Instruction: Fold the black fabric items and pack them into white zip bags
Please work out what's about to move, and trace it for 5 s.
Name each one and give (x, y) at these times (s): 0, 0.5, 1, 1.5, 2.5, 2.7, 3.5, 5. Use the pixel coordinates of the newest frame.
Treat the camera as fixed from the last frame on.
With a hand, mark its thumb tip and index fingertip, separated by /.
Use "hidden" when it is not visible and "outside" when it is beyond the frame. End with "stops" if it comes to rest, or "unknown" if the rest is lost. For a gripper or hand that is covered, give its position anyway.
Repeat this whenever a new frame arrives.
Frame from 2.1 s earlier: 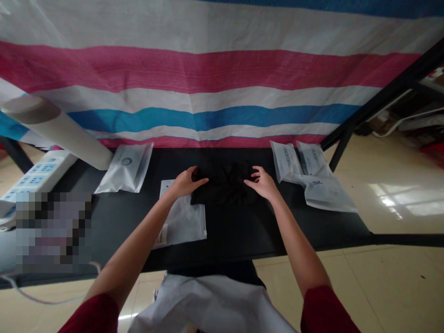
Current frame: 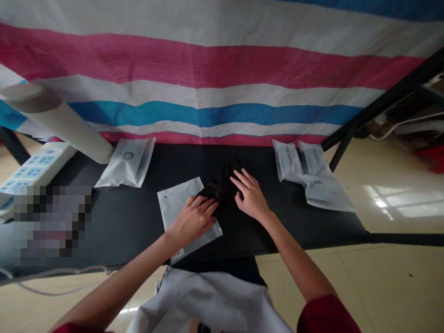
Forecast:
black fabric item: (222, 185) (223, 183) (231, 175) (226, 172) (225, 178) (227, 181) (234, 167) (213, 171)
frosted zip bag with barcode label: (187, 216) (187, 216) (187, 216) (187, 216) (187, 216) (195, 211) (190, 179) (196, 172)
left hand: (214, 217)/(220, 205) (212, 205)/(216, 185) (225, 179)/(221, 173) (224, 175)/(217, 167) (222, 176)/(215, 165) (217, 187)/(202, 191) (207, 194)/(207, 188) (214, 184)/(216, 180)
right hand: (239, 195)/(228, 179) (224, 199)/(220, 192) (231, 191)/(239, 174) (228, 192)/(222, 181) (229, 181)/(234, 170) (229, 185)/(234, 179) (236, 169)/(238, 166) (216, 179)/(211, 172)

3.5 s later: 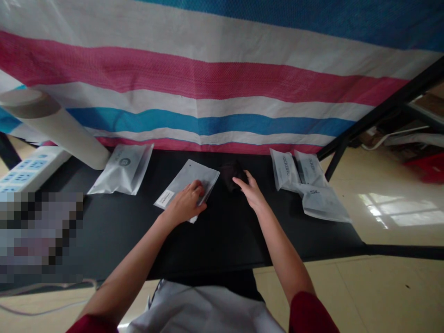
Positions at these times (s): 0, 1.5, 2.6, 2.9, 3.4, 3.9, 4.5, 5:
black fabric item: (232, 176) (211, 179) hidden hidden hidden hidden hidden hidden
frosted zip bag with barcode label: (188, 189) (195, 182) (192, 182) (193, 183) (209, 214) (176, 181) (158, 167) (158, 167)
frosted zip bag with logo: (324, 204) (324, 204) (324, 204) (324, 204) (324, 204) (324, 204) (324, 206) (242, 231)
left hand: (205, 203)/(205, 197) (212, 193)/(214, 189) (212, 200)/(212, 197) (214, 199)/(214, 202) (235, 239)/(236, 243) (193, 214)/(193, 209) (184, 202)/(179, 186) (198, 199)/(197, 185)
right hand: (234, 178)/(236, 174) (214, 187)/(209, 181) (215, 194)/(215, 188) (214, 195)/(218, 189) (222, 191)/(228, 189) (224, 187)/(224, 187) (317, 200)/(327, 193) (247, 245)/(237, 223)

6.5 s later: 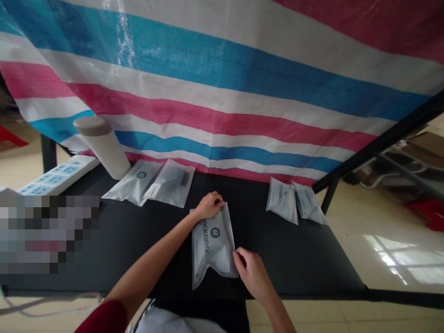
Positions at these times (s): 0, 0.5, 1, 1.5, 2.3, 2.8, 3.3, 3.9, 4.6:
frosted zip bag with logo: (213, 243) (213, 234) (219, 204) (219, 206) (218, 205) (218, 205) (219, 205) (219, 204) (220, 208)
left hand: (223, 203)/(223, 206) (225, 196)/(225, 198) (221, 195)/(218, 184) (219, 204)/(217, 190) (219, 204)/(216, 191) (218, 203)/(217, 191) (217, 202)/(213, 185) (217, 202)/(213, 183) (223, 213)/(220, 193)
right hand: (234, 252)/(235, 266) (230, 239)/(230, 233) (229, 194)/(231, 194) (233, 195)/(231, 195) (230, 203)/(233, 198) (230, 199)/(231, 199) (233, 198)/(233, 198) (230, 203)/(233, 198) (224, 207)/(223, 202)

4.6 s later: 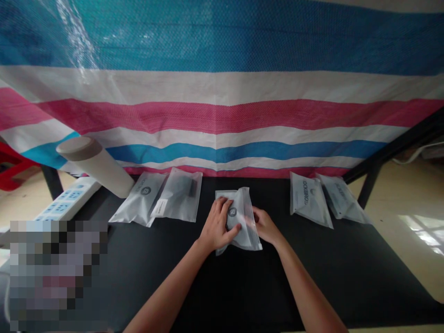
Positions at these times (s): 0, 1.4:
black fabric item: (253, 217) (266, 208)
left hand: (241, 226)/(234, 201) (242, 228)/(242, 207)
right hand: (242, 219)/(239, 210) (275, 202)/(273, 203)

